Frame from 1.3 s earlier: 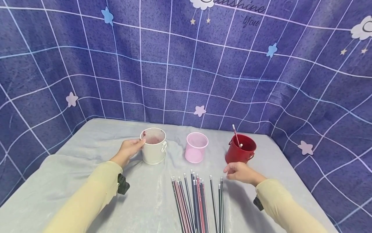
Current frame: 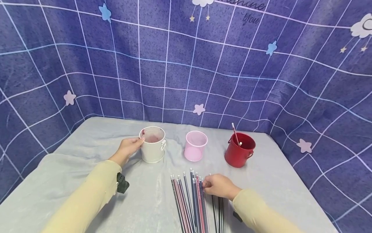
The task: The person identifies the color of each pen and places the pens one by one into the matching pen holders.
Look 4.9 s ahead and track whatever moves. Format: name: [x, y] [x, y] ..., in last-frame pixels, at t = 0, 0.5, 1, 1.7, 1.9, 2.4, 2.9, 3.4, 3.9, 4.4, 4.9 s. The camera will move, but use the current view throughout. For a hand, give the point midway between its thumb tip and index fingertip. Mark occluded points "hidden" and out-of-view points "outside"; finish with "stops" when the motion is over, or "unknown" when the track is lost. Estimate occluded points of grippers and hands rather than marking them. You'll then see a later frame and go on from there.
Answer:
red pencil with white eraser: hidden [204, 206] [205, 206] [207, 205] [207, 204] [206, 201] [208, 196] [210, 183] [208, 166] [210, 164] [211, 162]
right hand: [202, 190] [201, 192] [201, 192] [201, 192] [200, 190] [198, 185] [201, 178] [207, 169] [209, 161] [210, 160] [211, 157]

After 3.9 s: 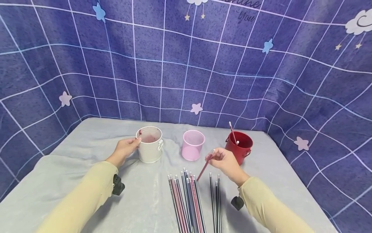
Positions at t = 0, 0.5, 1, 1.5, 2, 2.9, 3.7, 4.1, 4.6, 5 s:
red pencil with white eraser: [205, 166] [206, 164] [208, 162] [209, 157] [215, 152] [222, 143] [239, 128] [250, 124] [257, 125] [257, 128]
right hand: [206, 160] [207, 159] [208, 156] [208, 153] [214, 148] [220, 138] [239, 124] [252, 121] [260, 122] [259, 125]

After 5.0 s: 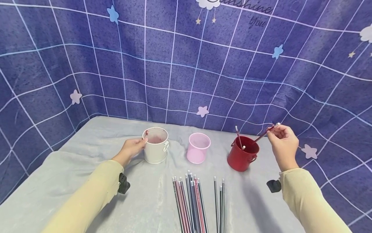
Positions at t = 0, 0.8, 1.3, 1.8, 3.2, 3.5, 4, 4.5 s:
red pencil with white eraser: [265, 133] [256, 143] [253, 143] [251, 146] [249, 147] [243, 145] stops
right hand: [267, 130] [254, 140] [250, 144] [248, 147] [250, 150] [249, 151] [243, 154] [229, 163]

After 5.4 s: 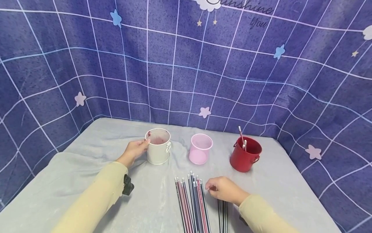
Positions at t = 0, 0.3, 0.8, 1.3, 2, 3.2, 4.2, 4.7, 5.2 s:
red pencil with white eraser: [202, 206] [202, 206] [202, 206] [202, 206] [203, 207] [203, 205] [205, 163] [209, 155] [214, 154]
right hand: [205, 190] [200, 191] [197, 194] [197, 198] [199, 197] [197, 195] [202, 162] [208, 156] [211, 154]

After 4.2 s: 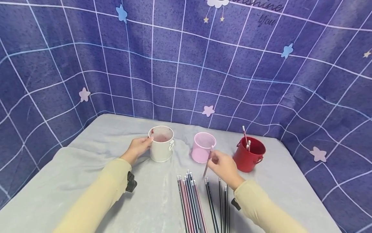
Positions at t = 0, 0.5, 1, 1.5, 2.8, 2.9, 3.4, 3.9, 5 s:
red pencil with white eraser: [208, 162] [213, 155] [217, 154] [226, 148] [246, 128] [248, 127] [260, 122] [281, 120] [258, 140]
right hand: [206, 161] [211, 156] [215, 154] [225, 148] [245, 127] [246, 125] [260, 121] [280, 118] [255, 143]

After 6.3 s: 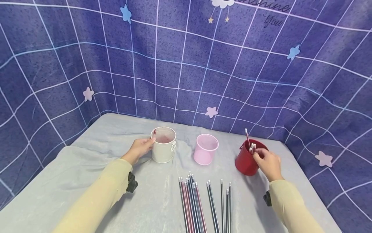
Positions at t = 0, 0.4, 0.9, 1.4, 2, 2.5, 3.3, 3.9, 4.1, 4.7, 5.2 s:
right hand: [251, 152] [252, 152] [253, 153] [258, 146] [253, 141] [237, 150] [209, 170] [198, 194] stops

